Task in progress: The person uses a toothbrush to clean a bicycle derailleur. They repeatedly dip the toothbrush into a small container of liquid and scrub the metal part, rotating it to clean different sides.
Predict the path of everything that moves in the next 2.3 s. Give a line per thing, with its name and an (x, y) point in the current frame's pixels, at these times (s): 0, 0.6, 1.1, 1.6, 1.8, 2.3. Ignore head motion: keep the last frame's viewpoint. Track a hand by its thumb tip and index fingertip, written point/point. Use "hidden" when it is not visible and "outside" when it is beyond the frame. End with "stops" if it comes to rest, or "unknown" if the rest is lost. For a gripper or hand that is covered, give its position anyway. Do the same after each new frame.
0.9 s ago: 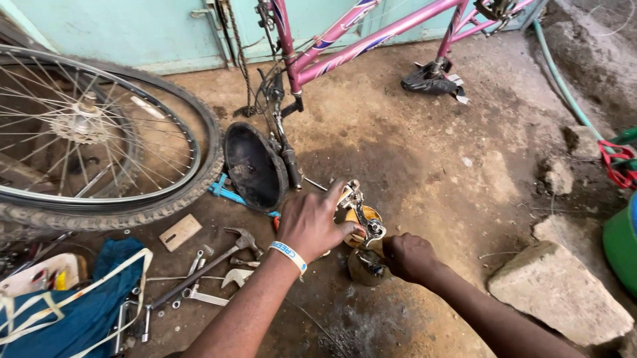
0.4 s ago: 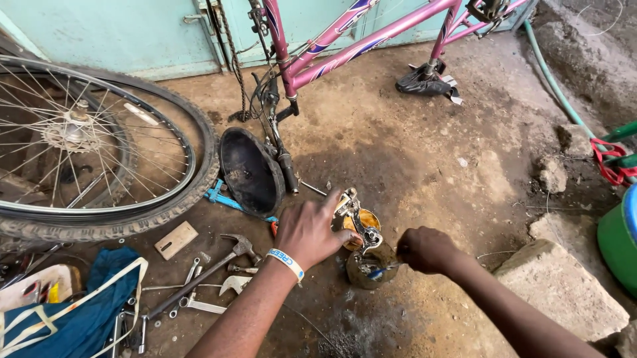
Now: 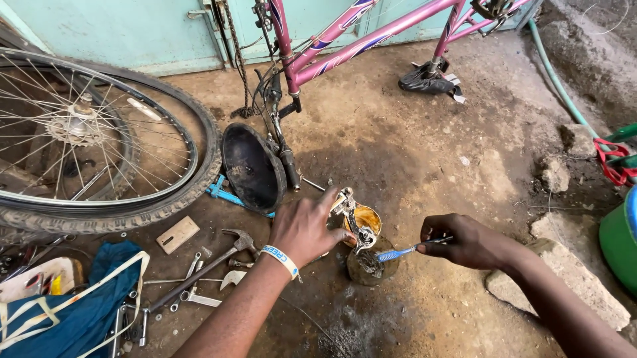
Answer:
metal bicycle derailleur: (351, 218) (365, 249) (373, 313) outside outside outside
blue toothbrush: (410, 250) (395, 258) (413, 303) (398, 335) (429, 313) (418, 327)
left hand: (347, 228)/(331, 188) (358, 260)/(356, 216) (363, 329)/(375, 276) outside/(369, 313) outside/(366, 307) outside/(376, 317)
right hand: (423, 247)/(421, 248) (404, 260)/(408, 257) (422, 304)/(429, 304) (413, 326)/(415, 323) (434, 316)/(442, 314) (427, 333)/(432, 334)

